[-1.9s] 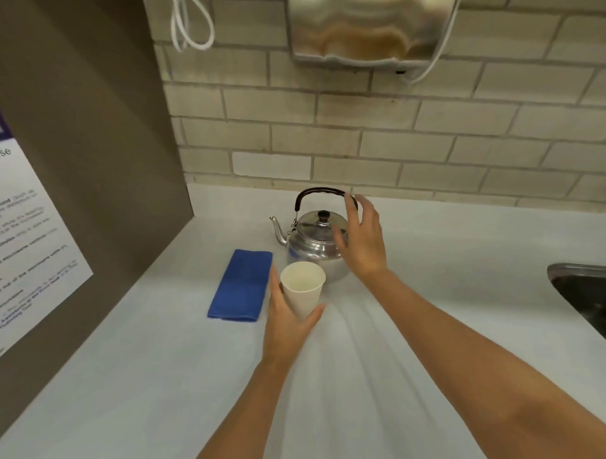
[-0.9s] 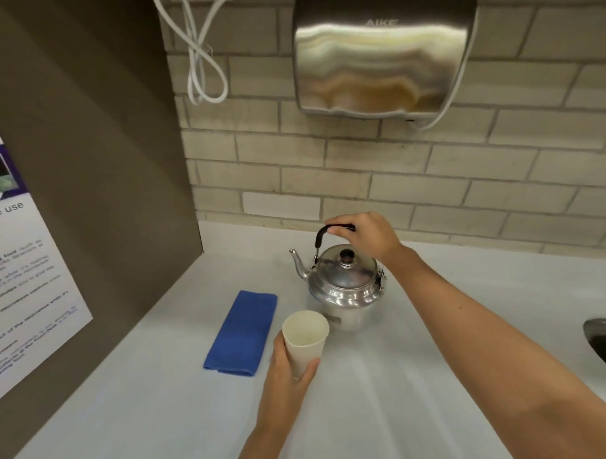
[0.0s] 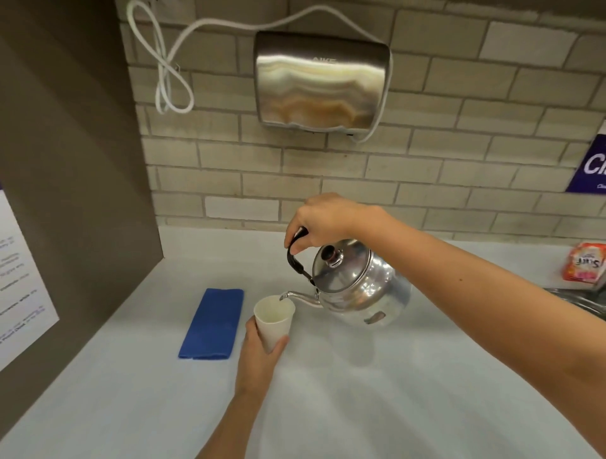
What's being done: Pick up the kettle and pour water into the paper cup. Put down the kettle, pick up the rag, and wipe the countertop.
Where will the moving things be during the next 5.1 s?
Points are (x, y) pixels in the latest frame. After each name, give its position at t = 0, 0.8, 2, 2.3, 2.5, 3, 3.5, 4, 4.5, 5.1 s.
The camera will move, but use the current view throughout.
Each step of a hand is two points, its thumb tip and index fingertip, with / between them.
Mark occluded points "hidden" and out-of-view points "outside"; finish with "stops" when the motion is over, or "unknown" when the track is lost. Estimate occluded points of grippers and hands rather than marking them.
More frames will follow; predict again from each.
silver kettle with black handle: (358, 279) (359, 283) (359, 281) (359, 281) (359, 280) (358, 279) (360, 283) (361, 291) (315, 269) (291, 280)
right hand: (289, 249)/(286, 244) (285, 260)/(281, 253) (283, 257)/(279, 252) (283, 257)/(279, 251) (283, 255)/(279, 249) (282, 255)/(278, 249) (285, 258)/(281, 253) (306, 250)/(301, 245) (296, 218)/(293, 213) (278, 235)/(276, 232)

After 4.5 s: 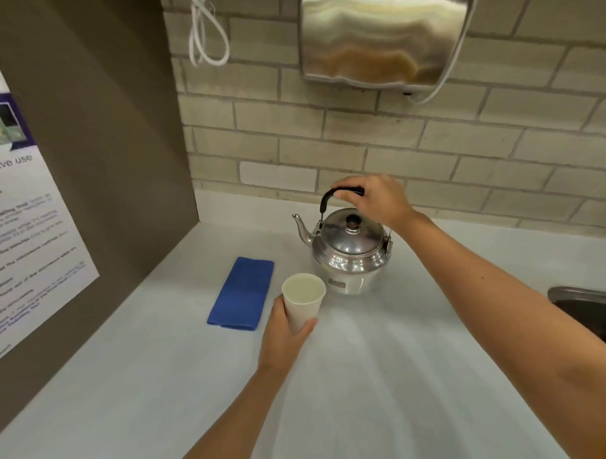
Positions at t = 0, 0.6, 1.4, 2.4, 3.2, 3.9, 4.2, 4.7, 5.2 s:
silver kettle with black handle: (350, 249) (323, 257) stops
folded blue rag: (241, 293) (241, 293) (241, 293) (200, 320) (359, 433) (356, 417) (378, 326) (387, 331) (367, 341)
left hand: (318, 319)/(294, 294) (318, 320)/(294, 294) (285, 341)/(275, 300) (219, 302)/(225, 281) (372, 396)/(353, 359) (369, 378)/(353, 344) (394, 306)/(383, 286) (407, 313)/(397, 290) (380, 319)/(369, 296)
right hand: (334, 192)/(331, 186) (312, 209)/(311, 205) (349, 248)/(351, 223) (353, 332)/(362, 308) (401, 353)/(402, 325) (417, 323)/(418, 302) (426, 318)/(428, 299) (430, 314)/(429, 296) (417, 318)/(418, 305)

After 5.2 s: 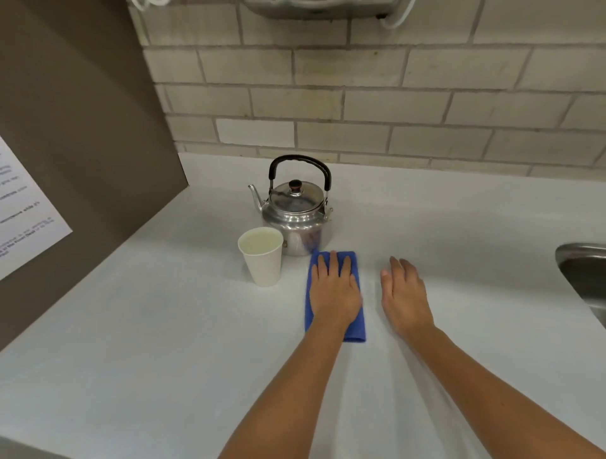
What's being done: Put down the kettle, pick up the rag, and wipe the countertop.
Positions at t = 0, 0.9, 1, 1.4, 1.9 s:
folded blue rag: (335, 296) (179, 365) (159, 315) (197, 276) (212, 261)
left hand: (349, 274)/(342, 252) (197, 334)/(195, 304) (172, 291)/(167, 269) (211, 257)/(213, 238) (227, 243)/(230, 225)
right hand: (386, 273)/(392, 260) (341, 304)/(343, 287) (341, 302)/(342, 286) (324, 275)/(330, 265) (326, 259)/(333, 250)

